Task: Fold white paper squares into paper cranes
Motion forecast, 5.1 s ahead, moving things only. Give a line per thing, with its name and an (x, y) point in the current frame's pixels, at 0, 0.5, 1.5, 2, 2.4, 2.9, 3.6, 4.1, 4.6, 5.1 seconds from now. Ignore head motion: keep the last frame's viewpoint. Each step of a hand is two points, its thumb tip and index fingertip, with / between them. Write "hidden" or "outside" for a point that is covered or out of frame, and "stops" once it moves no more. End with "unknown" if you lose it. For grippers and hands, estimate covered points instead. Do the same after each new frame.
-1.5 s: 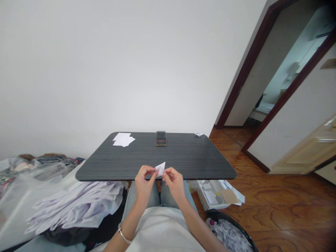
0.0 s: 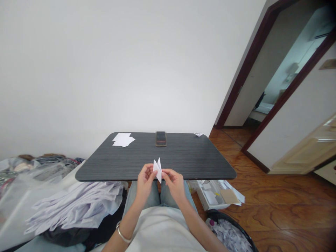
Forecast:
partly folded white paper crane: (158, 170) (158, 171) (160, 170) (161, 172) (162, 172) (162, 173) (160, 176) (158, 179) (159, 177) (160, 172)
left hand: (158, 171)/(156, 168) (157, 171)/(156, 166) (159, 172)/(156, 172) (161, 173)/(161, 174) (161, 174)/(160, 172) (160, 172)/(158, 168) (159, 172)/(157, 168) (159, 172)/(158, 175) (156, 169)/(153, 172) (153, 168)/(155, 170)
right hand: (163, 173)/(160, 171) (163, 173)/(159, 171) (163, 175)/(163, 171) (163, 172)/(161, 173) (163, 172)/(163, 174) (164, 172)/(165, 175) (162, 173)/(164, 171) (160, 176)/(162, 180) (159, 176)/(161, 180) (165, 170)/(166, 172)

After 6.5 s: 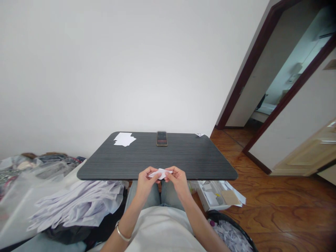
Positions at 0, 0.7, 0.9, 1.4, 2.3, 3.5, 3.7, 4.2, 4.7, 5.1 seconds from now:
right hand: (165, 172)/(165, 171) (165, 173)/(165, 172) (165, 173)/(165, 172) (168, 172)/(169, 171) (168, 174)/(167, 173) (171, 172)/(170, 172) (168, 174)/(168, 171) (169, 173)/(169, 178) stops

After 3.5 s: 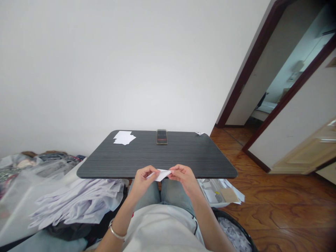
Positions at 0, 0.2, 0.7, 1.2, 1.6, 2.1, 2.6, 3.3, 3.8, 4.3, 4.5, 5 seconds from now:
right hand: (171, 170)/(170, 170) (168, 172)/(168, 170) (169, 171)/(169, 176) (170, 170)/(169, 176) (169, 168)/(169, 177) (167, 173)/(167, 179) (166, 171)/(166, 178) (164, 175)/(165, 179) (164, 175)/(166, 179) (162, 176)/(165, 180) stops

